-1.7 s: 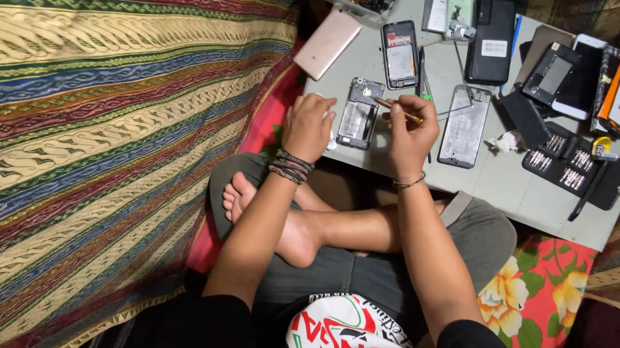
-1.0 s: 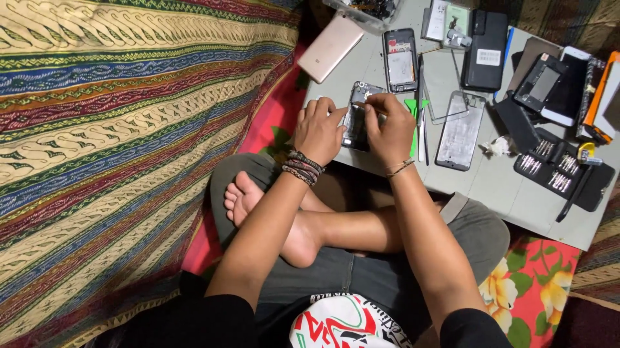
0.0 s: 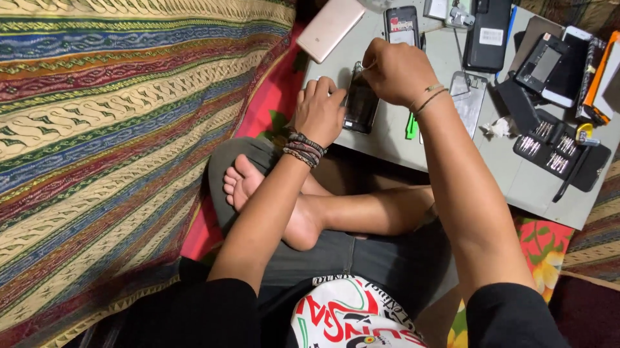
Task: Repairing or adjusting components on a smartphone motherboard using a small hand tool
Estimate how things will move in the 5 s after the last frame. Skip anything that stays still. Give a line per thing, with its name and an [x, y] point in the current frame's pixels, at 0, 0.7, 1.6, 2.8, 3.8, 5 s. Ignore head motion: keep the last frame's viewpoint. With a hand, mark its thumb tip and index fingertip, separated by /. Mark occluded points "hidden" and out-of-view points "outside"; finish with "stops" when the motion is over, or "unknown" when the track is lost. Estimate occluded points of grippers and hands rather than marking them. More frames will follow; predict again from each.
gold precision screwdriver: [369, 67] hidden hidden hidden hidden [452, 86]
left hand: [339, 108]/[342, 96] [336, 112]/[337, 103] [336, 108]/[341, 93] [337, 105]/[343, 92] [338, 107]/[339, 96] [400, 72]/[400, 73]
right hand: [372, 69]/[373, 65] [361, 68]/[372, 65] [357, 70]/[370, 63] [358, 73]/[369, 68] [361, 66]/[370, 66] [457, 82]/[455, 75]

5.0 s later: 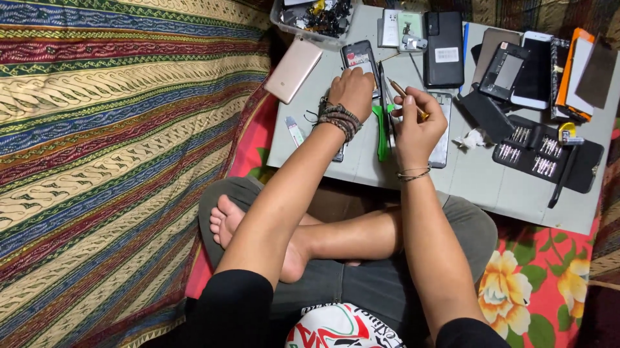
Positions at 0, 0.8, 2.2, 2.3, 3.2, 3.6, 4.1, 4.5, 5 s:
gold precision screwdriver: [408, 100] [409, 99] [378, 106] [370, 110] [344, 126] [341, 128] [341, 129] [345, 127] [347, 125]
left hand: [365, 90]/[366, 92] [364, 85]/[362, 97] [313, 87]/[318, 95] [304, 96]/[310, 107] [304, 101]/[307, 108] [306, 104]/[311, 111] [309, 109]/[315, 117] [310, 112]/[314, 119] [314, 116]/[319, 121]
right hand: [411, 95]/[408, 89] [413, 95]/[409, 89] [377, 104]/[377, 95] [367, 107]/[367, 100] [343, 126]/[340, 116] [339, 126]/[336, 119] [341, 128]/[336, 122] [340, 126]/[340, 118] [341, 124]/[343, 118]

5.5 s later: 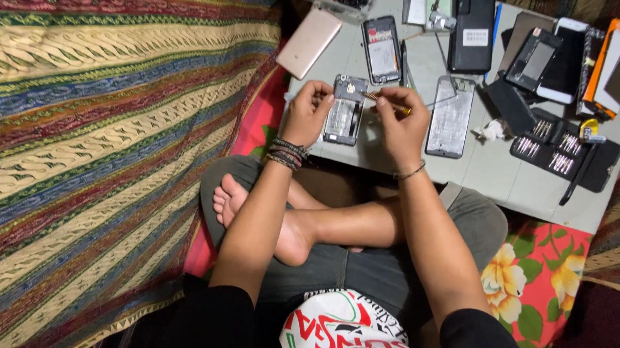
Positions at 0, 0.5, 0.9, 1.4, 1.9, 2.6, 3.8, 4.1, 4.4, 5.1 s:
gold precision screwdriver: [386, 102] [388, 104] [384, 103] [370, 93] hidden hidden hidden hidden hidden [400, 86]
left hand: [331, 97]/[331, 93] [344, 114]/[343, 98] [350, 122]/[349, 104] [349, 124]/[350, 96] [350, 125]/[347, 97] [348, 126]/[345, 94] [349, 126]/[347, 94] [349, 125]/[348, 93] [349, 125]/[348, 93] [354, 127]/[351, 93]
right hand: [379, 99]/[381, 93] [385, 102]/[388, 89] [382, 102]/[385, 89] [375, 96]/[376, 89] [363, 78]/[380, 83] [365, 83]/[379, 74] [358, 77]/[380, 80] [366, 83]/[378, 82] [367, 88]/[380, 84] [388, 85]/[394, 81]

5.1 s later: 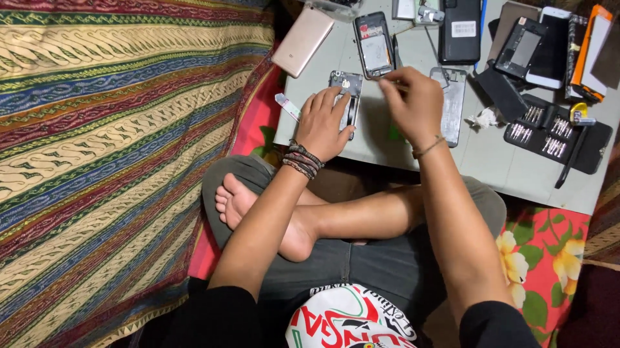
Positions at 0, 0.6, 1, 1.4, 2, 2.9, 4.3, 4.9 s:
gold precision screwdriver: [395, 84] [431, 82] [434, 79] [432, 83] [438, 84] [440, 86] [379, 96] [367, 98]
left hand: [352, 127]/[348, 94] [328, 93]/[333, 77] [371, 74]/[376, 66] [375, 71]/[378, 65] [376, 72]/[371, 69] [380, 64]/[375, 59] [328, 82]/[318, 71] [336, 79]/[324, 71]
right hand: [383, 84]/[389, 79] [431, 78]/[429, 77] [437, 77]/[433, 75] [435, 81]/[431, 79] [442, 79]/[437, 81] [446, 80]/[439, 81] [384, 99]/[380, 91] [374, 106]/[370, 93]

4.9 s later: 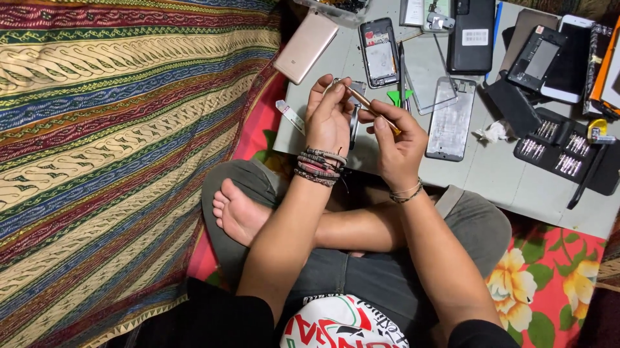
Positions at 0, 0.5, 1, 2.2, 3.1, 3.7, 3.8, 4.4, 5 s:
gold precision screwdriver: [372, 108] [368, 104] [365, 104] [376, 107] [360, 98] [364, 101] [363, 107] [370, 119] [366, 125]
left hand: [341, 85]/[330, 77] [340, 85]/[330, 77] [339, 84]/[326, 79] [351, 94]/[338, 79] [337, 129]/[339, 108] [337, 119]/[338, 98] [333, 113]/[334, 94] [336, 111]/[336, 114] [329, 112]/[333, 116]
right hand: [378, 116]/[375, 103] [379, 117]/[374, 104] [378, 117]/[371, 105] [378, 111]/[378, 102] [363, 106]/[363, 99] [366, 107]/[365, 99] [367, 114]/[367, 106] [371, 124]/[368, 117] [361, 126]/[360, 120]

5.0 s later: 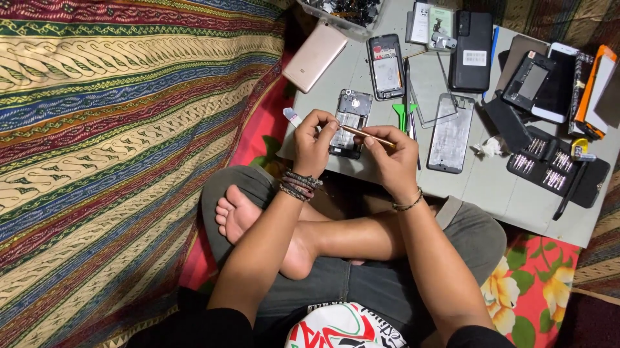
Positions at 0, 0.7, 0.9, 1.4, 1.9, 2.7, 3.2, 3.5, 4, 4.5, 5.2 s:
gold precision screwdriver: [369, 136] [367, 135] [369, 134] [370, 135] [368, 137] [376, 135] [377, 134] [380, 133] [378, 111] [367, 109] [363, 106]
left hand: [334, 122]/[338, 127] [334, 122]/[338, 122] [334, 121]/[340, 121] [336, 123]/[341, 122] [336, 124]/[340, 126] [341, 129]/[346, 131] [346, 131]/[349, 131] [351, 133]/[355, 121] [349, 138]/[354, 118] [348, 143]/[349, 127] [348, 144]/[349, 128]
right hand: [365, 137]/[364, 131] [365, 137]/[364, 130] [368, 136]/[367, 129] [369, 137]/[368, 130] [368, 140]/[367, 133] [371, 134]/[376, 124] [374, 133]/[380, 119] [377, 132]/[384, 119] [376, 115]/[378, 100] [364, 111]/[364, 98] [364, 109]/[360, 97]

